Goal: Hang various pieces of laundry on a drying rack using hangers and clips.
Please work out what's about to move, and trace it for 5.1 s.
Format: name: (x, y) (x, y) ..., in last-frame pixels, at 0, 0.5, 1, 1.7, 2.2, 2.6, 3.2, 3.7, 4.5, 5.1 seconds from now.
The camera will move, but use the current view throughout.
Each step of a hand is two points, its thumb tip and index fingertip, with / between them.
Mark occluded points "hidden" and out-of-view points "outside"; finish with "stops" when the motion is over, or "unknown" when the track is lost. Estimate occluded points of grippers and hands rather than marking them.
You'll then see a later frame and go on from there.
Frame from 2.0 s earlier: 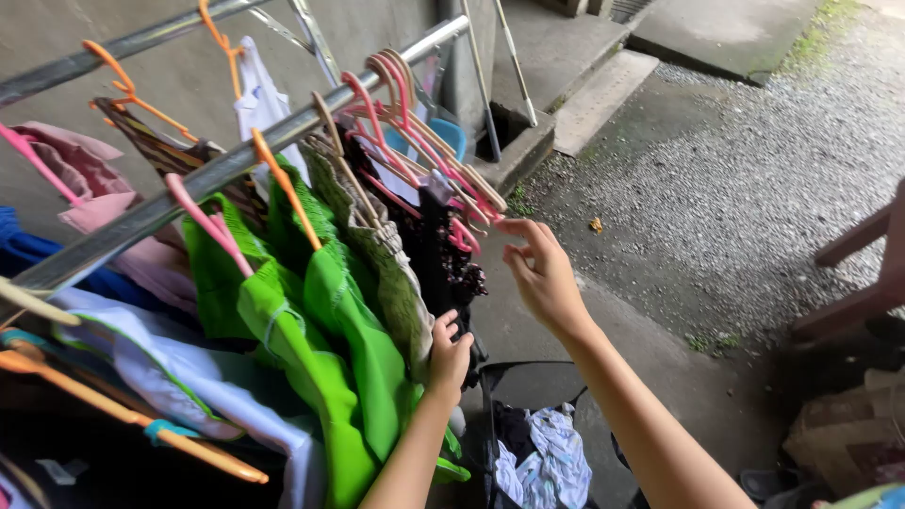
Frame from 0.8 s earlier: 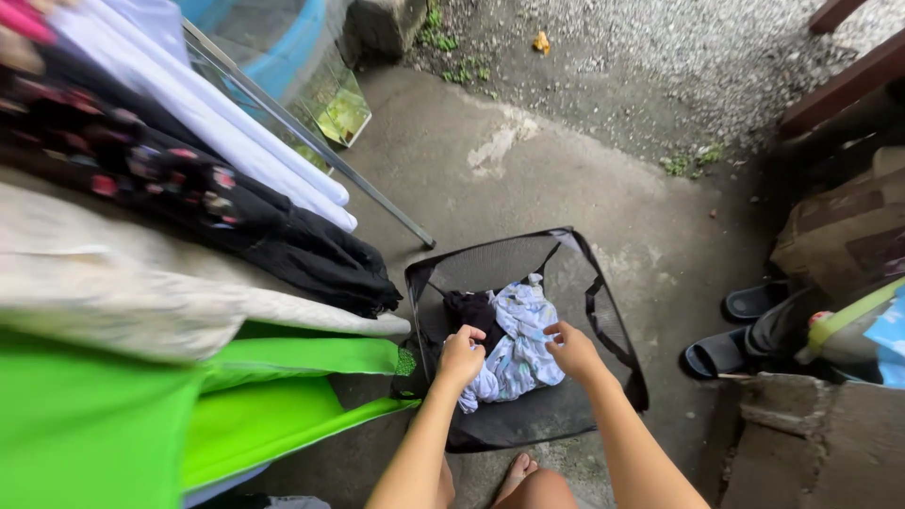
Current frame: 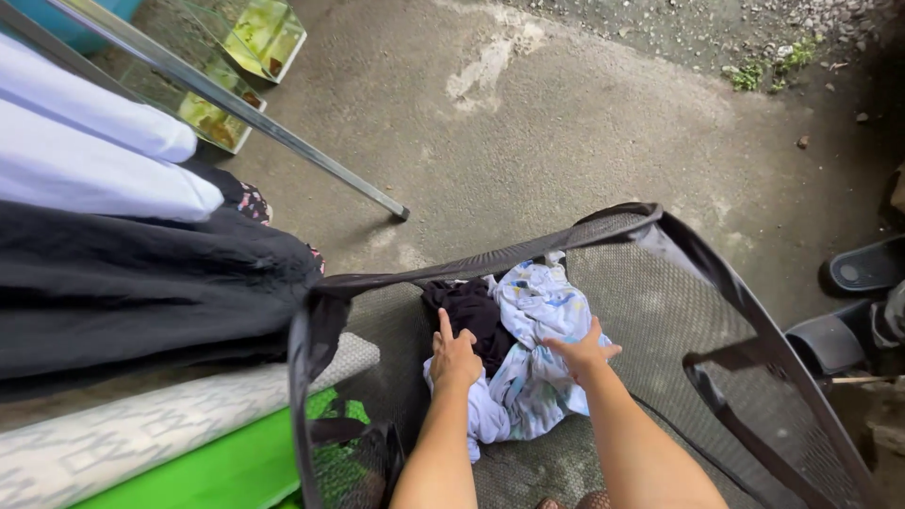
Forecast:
black underwear: (472, 317) (472, 317) (460, 317) (540, 403) outside outside hidden hidden hidden hidden
pale printed shorts: (542, 339) (533, 346) (538, 346) (570, 380) stops
left hand: (469, 360)/(474, 341) (468, 364)/(466, 335) (471, 360)/(463, 347) (517, 425)/(515, 399) outside outside unknown
right hand: (545, 339)/(602, 315) (539, 348)/(541, 354) (560, 365)/(571, 367) (592, 485)/(585, 381) outside unknown

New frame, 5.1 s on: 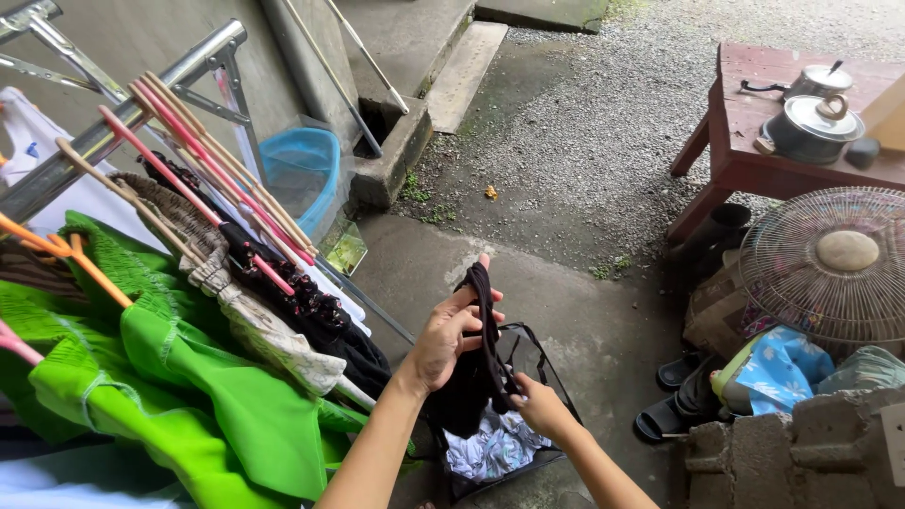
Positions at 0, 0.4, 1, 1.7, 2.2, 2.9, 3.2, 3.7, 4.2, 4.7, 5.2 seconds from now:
black underwear: (475, 370) (481, 368) (449, 358) (432, 382) (390, 386) (377, 368) (374, 365) (386, 372) (416, 377) (438, 391) (441, 412)
beige plastic hanger: (238, 170) (238, 170) (238, 170) (238, 170) (238, 170) (218, 145) (214, 134) (359, 210) (524, 301) (500, 352) (495, 353)
left hand: (480, 321)/(494, 281) (427, 342)/(442, 327) (375, 369)/(363, 372) (437, 314)/(443, 313) (384, 319)/(390, 323) (375, 314)/(385, 317) (368, 313)/(379, 317) (380, 317)/(387, 316) (392, 314)/(401, 315) (431, 333)/(433, 318) (422, 352)/(409, 344)
right hand: (511, 396)/(511, 382) (548, 307)/(542, 315) (484, 248)/(489, 236) (396, 291)/(401, 286) (345, 245)/(338, 235) (247, 176)/(241, 182) (244, 161)/(239, 156) (409, 247)/(400, 234) (578, 325)/(589, 328) (537, 354)/(559, 358) (530, 351)/(547, 353)

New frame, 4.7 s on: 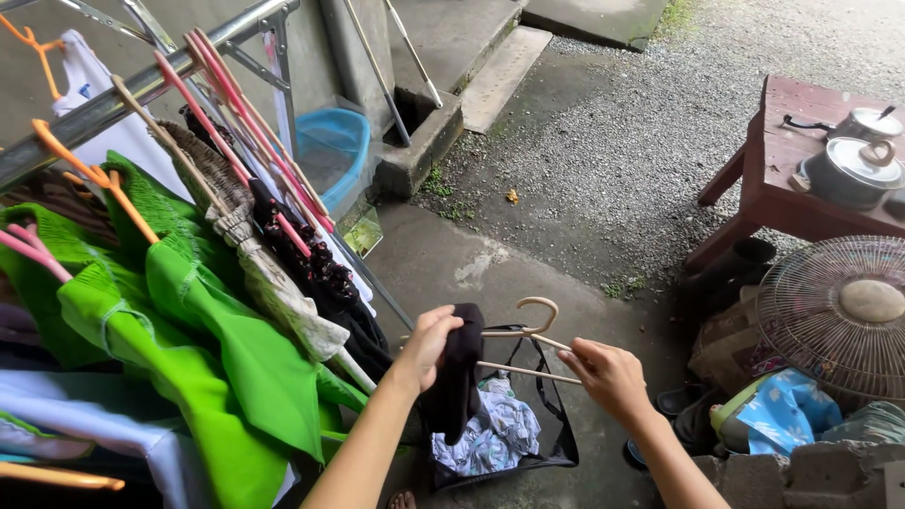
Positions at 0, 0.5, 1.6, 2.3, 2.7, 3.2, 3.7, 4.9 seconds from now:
black underwear: (455, 378) (457, 397) (462, 400) (474, 394) (499, 390) (504, 374) (506, 384) (485, 374)
beige plastic hanger: (523, 348) (518, 347) (532, 315) (501, 318) (479, 331) (463, 292) (485, 319) (491, 307)
left hand: (457, 320)/(459, 308) (447, 337)/(435, 328) (476, 324)/(466, 323) (437, 325)/(429, 325) (416, 332)/(410, 330) (407, 307)/(401, 303) (423, 318)/(418, 314) (435, 310)/(428, 303)
right hand: (561, 354)/(582, 362) (554, 350)/(570, 355) (528, 381)/(535, 369) (556, 364)/(565, 366) (609, 345)/(599, 333) (593, 366)/(586, 348) (606, 320)/(591, 308) (535, 316)/(541, 312)

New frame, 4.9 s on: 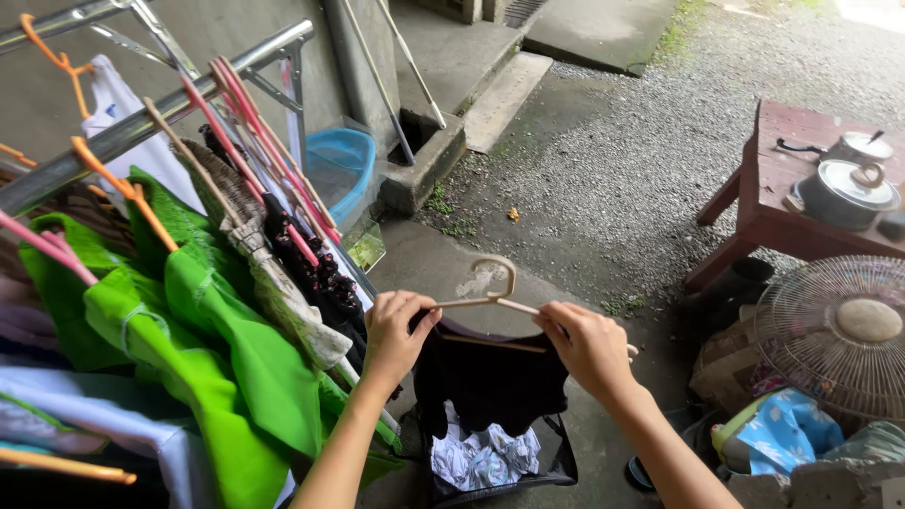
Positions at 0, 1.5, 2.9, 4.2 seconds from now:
black underwear: (488, 379) (452, 256) (377, 204) (380, 181)
beige plastic hanger: (495, 314) (466, 150) (342, 129) (364, 101)
left hand: (441, 316)/(434, 309) (350, 275)/(322, 238) (388, 249)/(341, 211) (385, 249)/(350, 219)
right hand: (537, 323)/(543, 320) (434, 171)/(444, 175) (336, 105)/(328, 89) (359, 85)/(341, 70)

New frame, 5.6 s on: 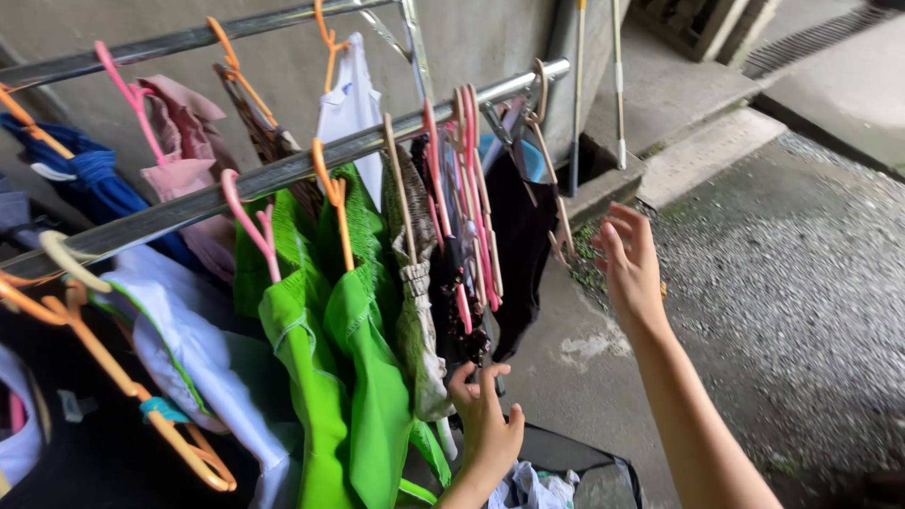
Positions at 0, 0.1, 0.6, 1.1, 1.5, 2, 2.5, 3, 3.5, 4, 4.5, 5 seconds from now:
pale printed shorts: (544, 491) (544, 491) (544, 491) (544, 491) (544, 491) (544, 491) outside outside outside outside outside outside
left hand: (513, 408)/(504, 369) (517, 430)/(515, 394) (523, 506)/(530, 495) outside outside outside outside (550, 498)/(552, 485) (559, 483)/(569, 479) outside/(598, 478) (562, 459)/(573, 458) (587, 471)/(603, 453)
right hand: (607, 225)/(611, 208) (624, 271)/(624, 258) (618, 486)/(615, 475) outside outside outside outside (615, 506)/(611, 499) outside outside outside outside

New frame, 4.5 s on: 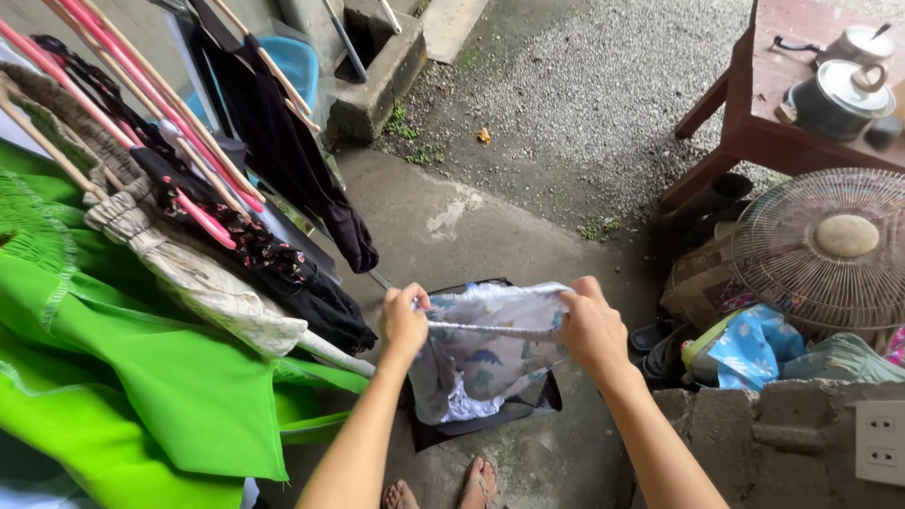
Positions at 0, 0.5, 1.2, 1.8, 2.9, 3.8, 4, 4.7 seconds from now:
pale printed shorts: (488, 339) (510, 311) (524, 315) (515, 347) (501, 306) (484, 323) (493, 310) (472, 308)
left hand: (416, 310)/(424, 304) (434, 305)/(441, 283) (460, 321)/(463, 301) (436, 296)/(428, 276) (446, 358)/(426, 300) (403, 274)/(396, 272) (424, 256)/(403, 241) (454, 288)/(444, 230)
right hand: (569, 314)/(557, 297) (584, 320)/(574, 293) (592, 316)/(585, 285) (541, 340)/(535, 338) (551, 226)/(519, 237) (514, 266)/(521, 245) (530, 258)/(522, 246) (469, 286)/(466, 280)

